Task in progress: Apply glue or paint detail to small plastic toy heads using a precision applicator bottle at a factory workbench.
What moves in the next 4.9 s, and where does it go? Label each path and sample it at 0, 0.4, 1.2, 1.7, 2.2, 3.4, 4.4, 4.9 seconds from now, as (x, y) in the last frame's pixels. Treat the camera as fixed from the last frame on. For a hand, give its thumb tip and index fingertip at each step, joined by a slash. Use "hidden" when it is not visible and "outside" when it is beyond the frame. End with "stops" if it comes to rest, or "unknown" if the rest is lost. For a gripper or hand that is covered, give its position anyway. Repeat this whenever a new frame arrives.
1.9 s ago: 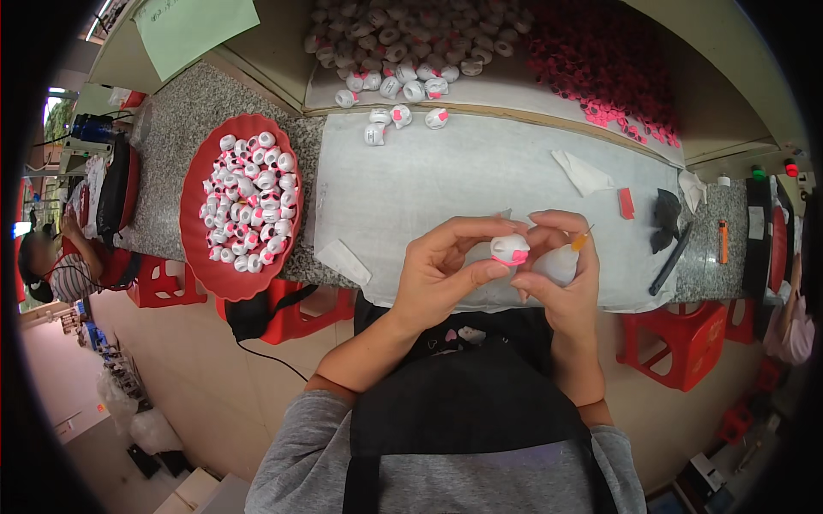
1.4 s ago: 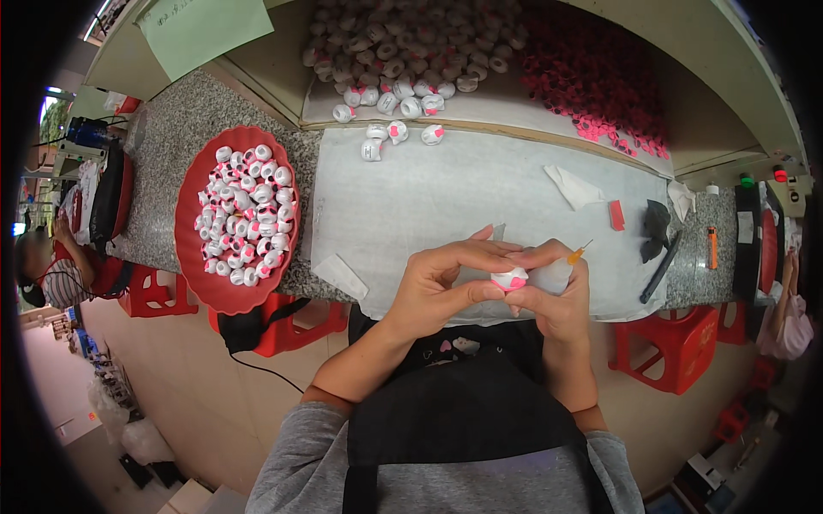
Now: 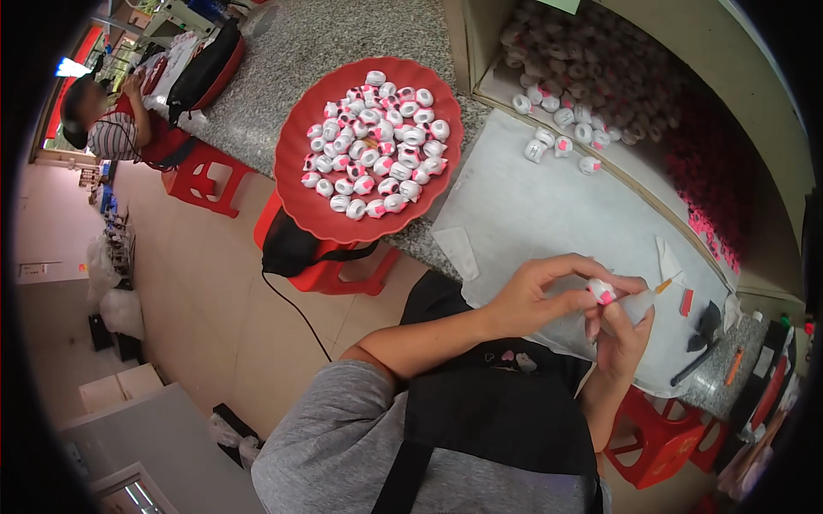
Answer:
translucent glue bottle with orange needle tip: (637, 306) (637, 307) (691, 353) (656, 390) (650, 392) (644, 389) (673, 169) (673, 161)
white and pink toy head: (589, 166) (586, 160) (612, 280) (609, 296) (608, 298) (607, 306) (568, 234) (571, 232)
left hand: (590, 305)/(603, 284) (567, 184)/(583, 163) (611, 294)/(628, 276) (606, 315)/(623, 272) (605, 319)/(623, 277) (601, 324)/(623, 295) (579, 257)/(580, 215) (579, 249)/(580, 207)
right hand: (610, 309)/(614, 277) (625, 302)/(636, 262) (683, 357)/(695, 343) (630, 412)/(671, 388) (629, 413)/(666, 393) (619, 399)/(661, 392) (663, 171)/(677, 168) (664, 155)/(678, 160)

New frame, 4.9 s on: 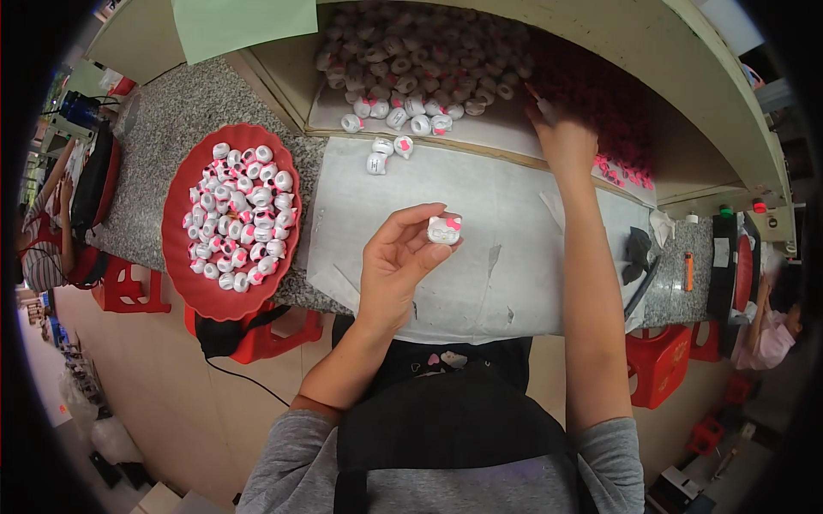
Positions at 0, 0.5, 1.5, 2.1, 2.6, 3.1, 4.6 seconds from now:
translucent glue bottle with orange needle tip: (547, 111) (547, 103) (559, 267) (568, 295) (565, 286) (552, 293) (553, 307)
white and pink toy head: (445, 229) (438, 229) (477, 244) (491, 260) (502, 274) (503, 279) (511, 291)
small pink and black plastic piece: hidden hidden (525, 261) (521, 289) (507, 284) (509, 291) hidden
left hand: (449, 248)/(439, 205) (442, 250)/(432, 205) (476, 268)/(470, 222) (489, 281)/(487, 243) (490, 283)/(503, 260) (496, 296)/(500, 263) (496, 306)/(507, 278)
right hand: (534, 108)/(552, 108) (538, 103)/(553, 93) (526, 271)/(525, 249) (527, 294)/(533, 284) (517, 288)/(529, 277) (513, 295)/(533, 267) (510, 309)/(518, 275)

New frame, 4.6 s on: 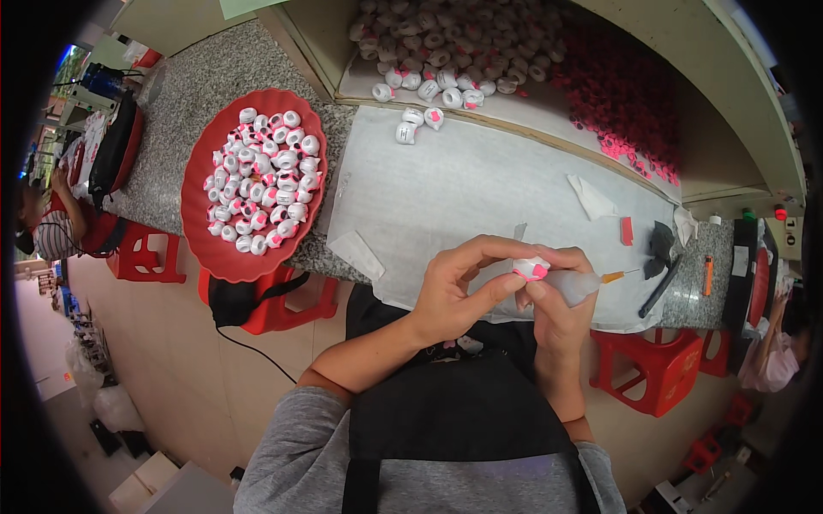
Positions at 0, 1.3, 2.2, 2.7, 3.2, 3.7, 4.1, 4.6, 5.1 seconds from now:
translucent glue bottle with orange needle tip: (574, 287) (561, 257) (598, 268) (631, 308) (594, 339) (590, 342) (593, 341) (588, 340) (591, 334)
white and pink toy head: (405, 132) (405, 132) (491, 198) (514, 237) (521, 250) stops
left hand: (515, 281)/(528, 253) (283, 202)/(243, 179) (481, 182)/(502, 177) (512, 249)/(520, 223) (515, 270)/(516, 229) (515, 273)/(517, 230) unknown
right hand: (530, 286)/(539, 251) (526, 257)/(538, 206) (601, 284)/(603, 243) (626, 329)/(652, 287) (550, 363)/(619, 336) (567, 365)/(612, 335) (561, 360)/(615, 337) (557, 360)/(610, 335) (565, 351)/(612, 329)

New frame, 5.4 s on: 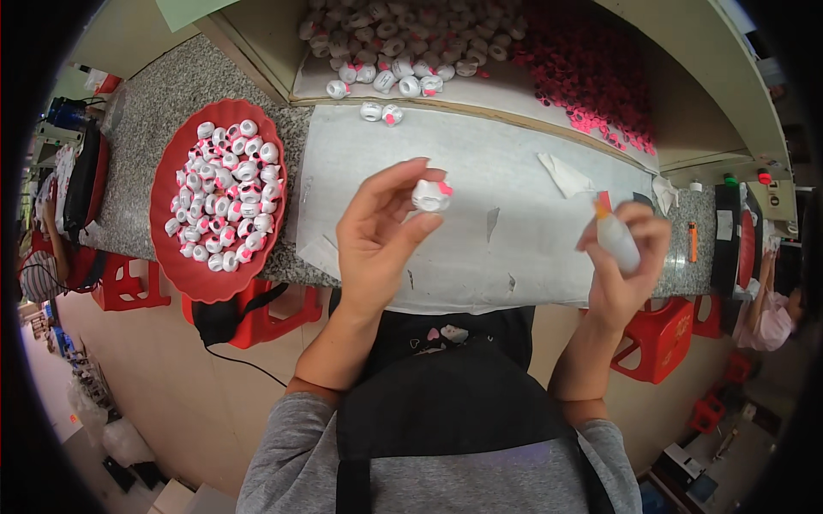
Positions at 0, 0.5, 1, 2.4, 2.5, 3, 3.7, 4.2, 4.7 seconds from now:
translucent glue bottle with orange needle tip: (616, 240) (559, 101) (562, 240) (545, 265) (547, 267) (551, 263) (554, 262) (540, 233) (558, 236)
white and pink toy head: (432, 195) (419, 192) (477, 220) (499, 264) (500, 265) (507, 256) (510, 262) hidden hidden
white and pink toy head: (391, 114) (391, 114) (391, 114) (391, 114) (391, 114) (391, 114) (391, 114) (391, 114) (431, 157)
small pink and black plastic piece: hidden hidden (500, 247) (496, 274) (496, 275) hidden hidden hidden hidden
left hand: (440, 223)/(423, 166) (426, 218)/(414, 170) (472, 238)/(474, 200) (487, 283)/(490, 259) (486, 284)/(492, 261) (493, 275)/(501, 244) (489, 273)/(501, 249) (358, 139)/(348, 110) (439, 170)/(436, 139)
right hand: (598, 242)/(625, 219) (552, 104)/(565, 101) (511, 247)/(519, 238) (496, 285)/(511, 250) (498, 282)/(508, 251) (508, 273)/(511, 236) (514, 275)/(518, 237) (509, 238)/(511, 185) (562, 253)/(562, 210)

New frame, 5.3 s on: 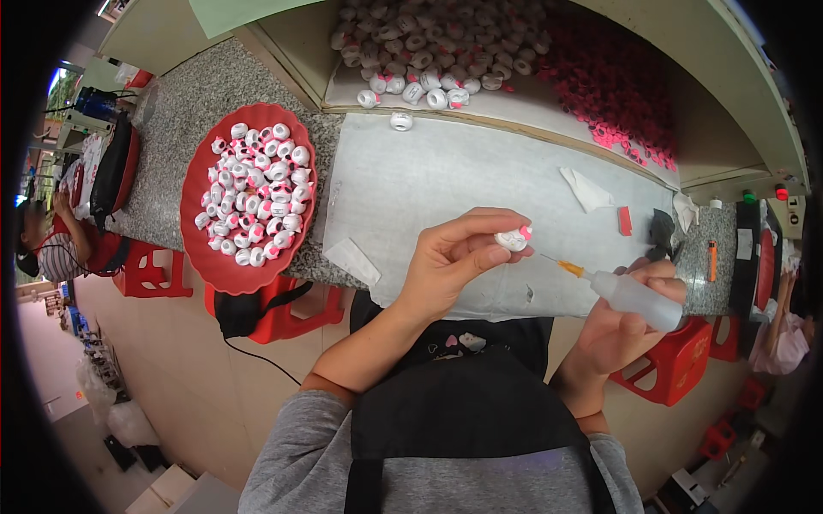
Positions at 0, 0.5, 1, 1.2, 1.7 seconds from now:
translucent glue bottle with orange needle tip: (637, 299) (593, 331) stops
right hand: (630, 323)/(655, 281) (551, 354)/(616, 322) (561, 354)/(609, 320) (562, 349)/(614, 321) (558, 352)/(608, 324)

